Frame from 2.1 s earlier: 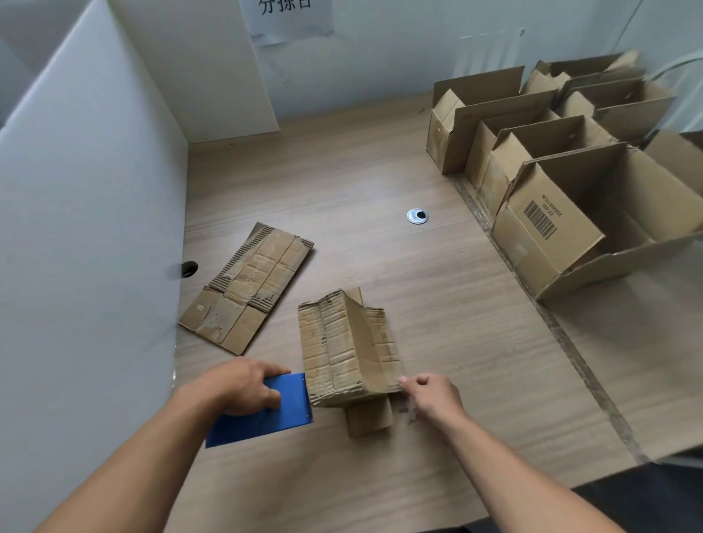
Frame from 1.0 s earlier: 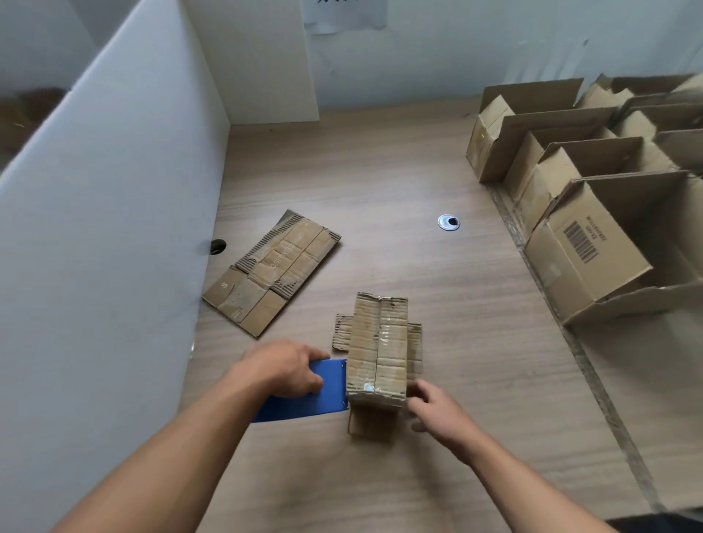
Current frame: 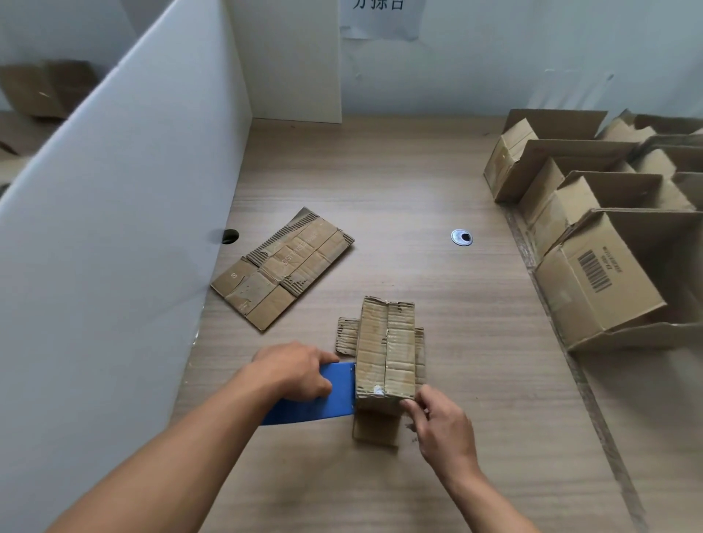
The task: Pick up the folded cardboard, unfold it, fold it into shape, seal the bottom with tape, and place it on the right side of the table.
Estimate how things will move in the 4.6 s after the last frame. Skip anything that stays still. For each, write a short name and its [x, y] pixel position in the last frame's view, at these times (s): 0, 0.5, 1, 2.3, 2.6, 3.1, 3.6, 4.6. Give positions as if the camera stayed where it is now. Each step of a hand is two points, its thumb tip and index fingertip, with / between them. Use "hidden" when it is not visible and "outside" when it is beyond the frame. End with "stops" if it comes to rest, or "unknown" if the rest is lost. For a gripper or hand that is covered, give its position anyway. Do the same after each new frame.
small worn cardboard box: [386, 359] [385, 354] [381, 350] [393, 355] [397, 354] [396, 355] [375, 365] [373, 351]
blue tape dispenser: [313, 395] [303, 404] [249, 410] [291, 395] [296, 392] [305, 390] [292, 381] [294, 354]
left hand: [330, 381]/[347, 356] [325, 399]/[329, 358] [274, 400]/[283, 376] [307, 378]/[304, 350] [311, 373]/[306, 335] [320, 369]/[313, 329] [306, 361]/[298, 319] [297, 377]/[314, 338]
right hand: [400, 402]/[418, 412] [365, 391]/[359, 356] [364, 392]/[355, 357] [381, 389]/[382, 327] [399, 392]/[393, 332] [424, 435]/[400, 363] [395, 384]/[366, 349] [368, 356]/[361, 306]

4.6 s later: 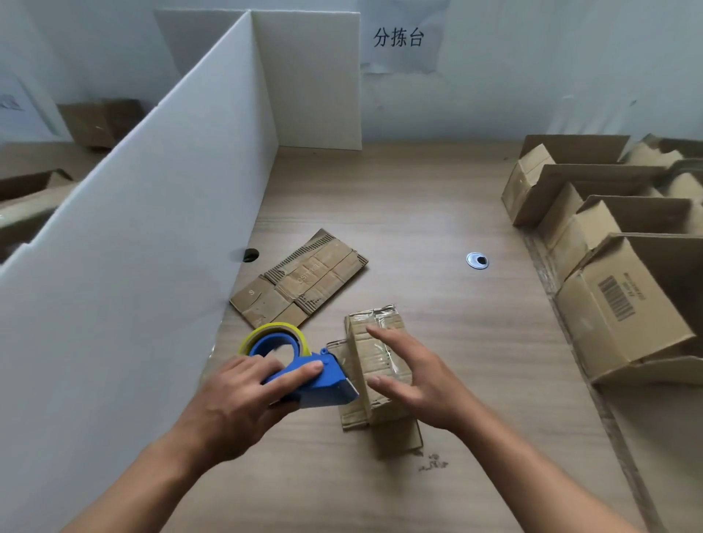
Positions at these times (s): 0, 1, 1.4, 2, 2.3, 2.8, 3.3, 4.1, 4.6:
small worn cardboard box: [377, 370] [386, 370] [386, 370] [389, 370] [391, 369] [395, 367] [390, 367] [373, 356] [371, 347]
blue tape dispenser: [297, 368] [303, 417] [308, 417] [324, 413] [325, 411] [325, 411] [324, 410] [286, 428] [345, 406]
left hand: [299, 392]/[317, 354] [308, 411]/[333, 378] [316, 409]/[332, 376] [332, 404]/[344, 368] [333, 403]/[344, 365] [336, 400]/[345, 363] [336, 402]/[343, 363] [303, 424]/[319, 392] [357, 387]/[349, 378]
right hand: [369, 374]/[365, 325] [466, 372]/[490, 390] [436, 389]/[448, 407] [420, 404]/[421, 408] [420, 411]/[423, 409] [414, 406]/[422, 404] [410, 403]/[423, 407] [379, 403]/[369, 370] [377, 406]/[370, 367]

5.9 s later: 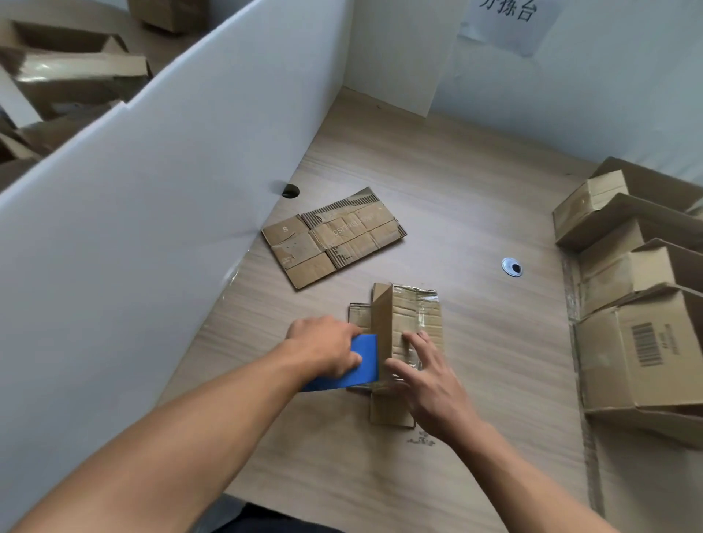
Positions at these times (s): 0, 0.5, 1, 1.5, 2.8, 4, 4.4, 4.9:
small worn cardboard box: [403, 341] [397, 337] [411, 358] [416, 355] [442, 359] [442, 317] [435, 354] [427, 386]
blue tape dispenser: [343, 365] [320, 332] [294, 335] [284, 341] stops
left hand: [361, 354]/[359, 334] [331, 330]/[335, 313] [310, 360]/[317, 313] [414, 398]/[417, 362] [418, 344]/[426, 335] [401, 332]/[359, 269] [397, 367]/[383, 295] [400, 389]/[388, 331]
right hand: [394, 381]/[388, 367] [403, 365]/[403, 348] [436, 407]/[455, 360] [415, 403]/[448, 369] [482, 381]/[496, 312] [466, 357]/[520, 326] [460, 382]/[470, 349] [463, 386]/[465, 377]

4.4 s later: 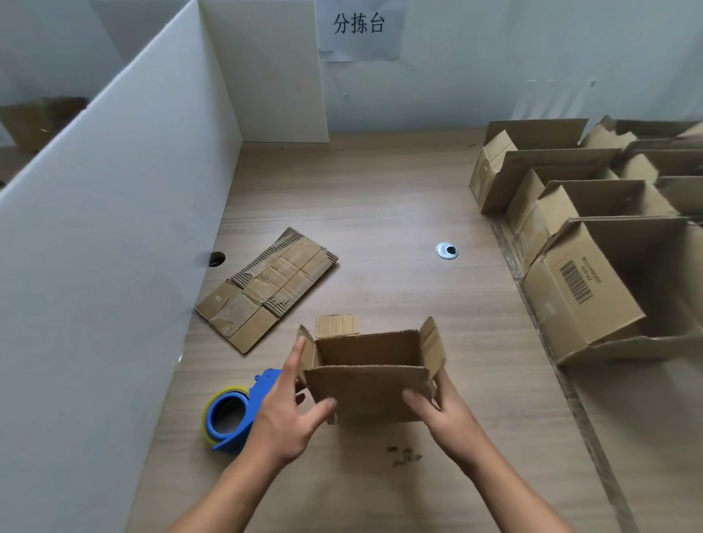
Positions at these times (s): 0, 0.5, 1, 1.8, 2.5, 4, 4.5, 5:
small worn cardboard box: [371, 374] [375, 409] [388, 421] [399, 442] [393, 453] [373, 381] [361, 406] [389, 419]
left hand: [338, 402]/[303, 336] [342, 426]/[320, 369] [354, 414]/[335, 377] [359, 444]/[350, 419] [318, 450]/[326, 437] [322, 454]/[292, 394] [314, 477]/[285, 434] [320, 465]/[303, 421]
right hand: [401, 393]/[407, 355] [413, 393]/[414, 383] [427, 366]/[428, 393] [441, 375]/[430, 392] [468, 435]/[439, 435] [465, 424]/[502, 361] [493, 432]/[487, 364] [471, 434]/[506, 308]

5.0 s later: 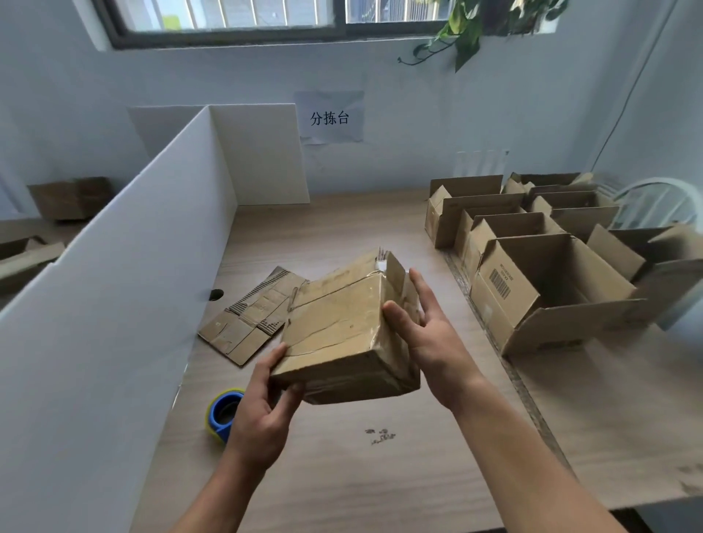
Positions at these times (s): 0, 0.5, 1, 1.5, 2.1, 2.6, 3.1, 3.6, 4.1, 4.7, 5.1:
small worn cardboard box: [346, 330] [339, 319] [329, 303] [339, 318] [341, 337] [364, 332] [366, 331] [346, 332] [344, 315] [381, 320] [448, 349]
left hand: [305, 382]/[293, 346] [297, 383]/[282, 339] [289, 370]/[280, 338] [304, 372]/[304, 355] [310, 360]/[272, 321] [342, 364]/[311, 313] [329, 352]/[315, 312] [336, 337]/[290, 328] [280, 342]/[278, 324] [310, 358]/[308, 329] [385, 366]/[380, 340]
right hand: [382, 305]/[408, 258] [399, 284]/[382, 264] [371, 312]/[376, 269] [381, 306]/[373, 290] [391, 311]/[393, 281] [418, 313]/[412, 304] [420, 321]/[415, 310] [348, 336]/[398, 300] [419, 310]/[403, 302] [415, 326]/[436, 293] [477, 380]/[518, 313]

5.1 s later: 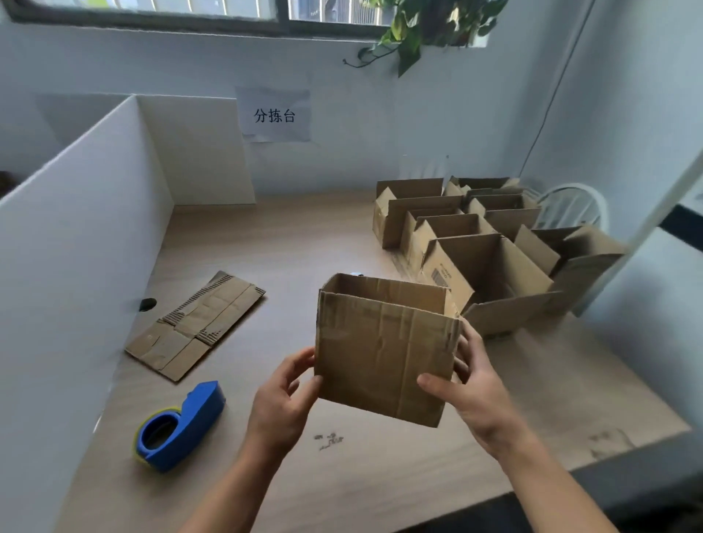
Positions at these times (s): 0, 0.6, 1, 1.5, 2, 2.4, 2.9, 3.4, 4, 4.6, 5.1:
small worn cardboard box: [387, 349] [569, 352] [606, 324] [577, 314] [576, 316] [576, 316] hidden hidden hidden hidden hidden
folded cardboard carton with torn patches: [197, 324] [197, 324] [197, 324] [197, 324] [197, 324] [197, 324] [197, 324] [197, 324] [213, 333] [276, 328] [310, 412]
left hand: [324, 372]/[319, 346] [496, 338]/[502, 319] [575, 312]/[568, 305] [572, 303]/[567, 294] [558, 320]/[553, 304] [463, 389]/[458, 365] [247, 427]/[238, 407] [160, 372]/[157, 358] [169, 348]/[152, 346] [209, 311]/[210, 297] [239, 368]/[248, 373]
right hand: [411, 379]/[449, 311] [602, 385]/[633, 333] [638, 349]/[649, 306] [606, 325]/[611, 301] [644, 333]/[645, 328] [501, 363]/[489, 355] [308, 377]/[302, 364] [231, 329]/[232, 325] [243, 293]/[257, 286] [309, 290]/[305, 305] [351, 356]/[343, 353]

